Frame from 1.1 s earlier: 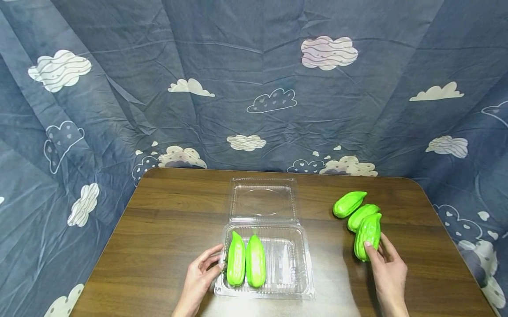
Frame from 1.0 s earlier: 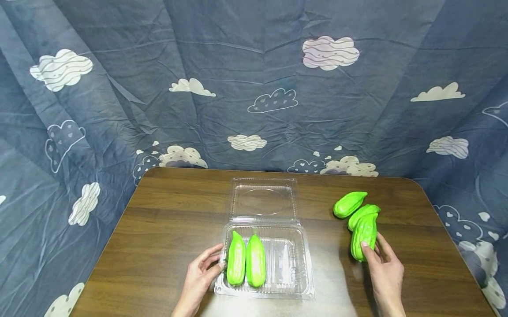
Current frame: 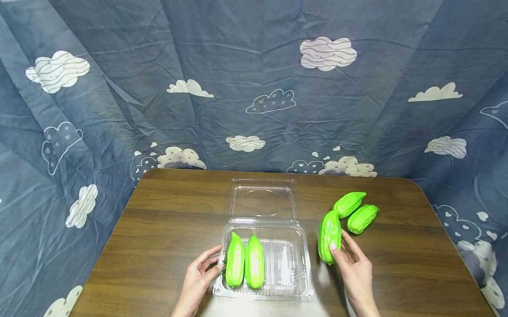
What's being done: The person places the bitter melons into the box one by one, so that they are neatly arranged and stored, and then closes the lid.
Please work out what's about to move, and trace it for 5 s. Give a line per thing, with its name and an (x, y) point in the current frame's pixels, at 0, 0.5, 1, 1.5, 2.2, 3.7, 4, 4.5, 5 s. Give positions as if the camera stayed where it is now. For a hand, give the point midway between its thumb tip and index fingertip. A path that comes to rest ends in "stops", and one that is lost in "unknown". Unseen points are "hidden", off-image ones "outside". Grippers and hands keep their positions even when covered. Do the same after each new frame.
green bitter melon: (330, 236) (316, 240) (303, 244) (292, 248) (279, 253) (273, 260) stops
right hand: (342, 237) (328, 241) (317, 245) (303, 248) (288, 250) (282, 252) stops

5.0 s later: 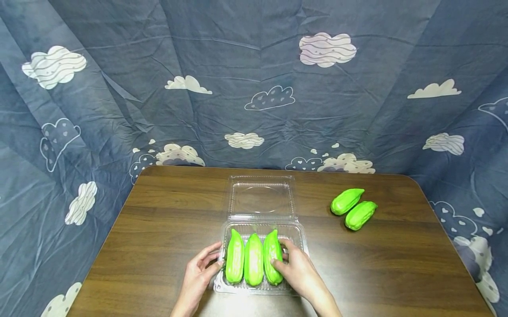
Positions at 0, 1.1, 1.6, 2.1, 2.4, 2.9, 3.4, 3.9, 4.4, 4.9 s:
right hand: (281, 249) (298, 236) (323, 223) (346, 215) (353, 215) (366, 212) (370, 209) (373, 207) (375, 209) (373, 215)

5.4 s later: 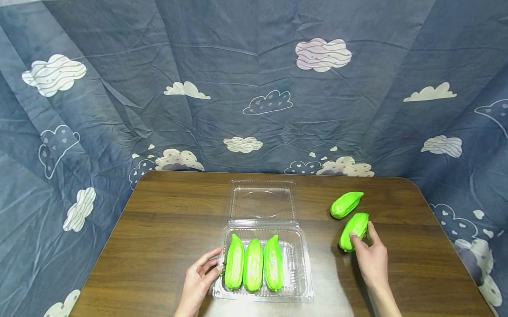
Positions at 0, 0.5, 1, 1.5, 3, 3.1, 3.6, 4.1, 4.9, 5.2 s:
green bitter melon: (354, 232) (338, 235) (323, 240) (314, 245) (293, 259) stops
right hand: (366, 224) (350, 230) (336, 234) (325, 238) (300, 251) stops

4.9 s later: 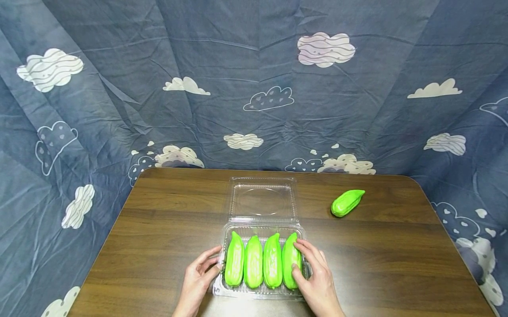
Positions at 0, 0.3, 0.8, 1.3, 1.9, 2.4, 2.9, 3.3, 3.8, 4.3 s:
right hand: (300, 253) (301, 253) (309, 247) (332, 227) (347, 215) (356, 207) (361, 198) (360, 197) (357, 196) (356, 199)

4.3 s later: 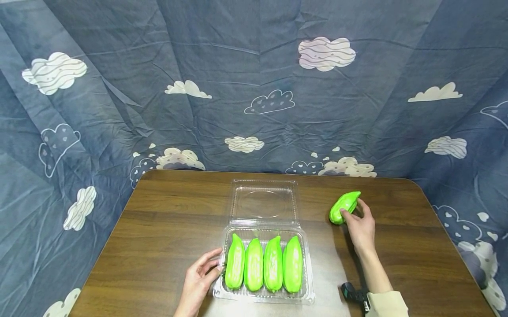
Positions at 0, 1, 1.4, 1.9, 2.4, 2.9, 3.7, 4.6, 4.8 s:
green bitter melon: (344, 207) (335, 218) (329, 222) (320, 227) (307, 234) (289, 242) (266, 256) (263, 259) (263, 259)
right hand: (357, 202) (348, 214) (342, 218) (333, 222) (320, 230) (302, 238) (275, 250) (270, 250) (270, 250)

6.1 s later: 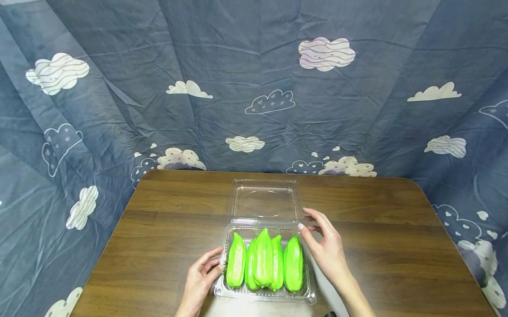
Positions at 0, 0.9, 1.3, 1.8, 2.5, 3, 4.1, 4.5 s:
right hand: (306, 217) (309, 196) (306, 197) (305, 199) (307, 194) (309, 194) (314, 203) (314, 207)

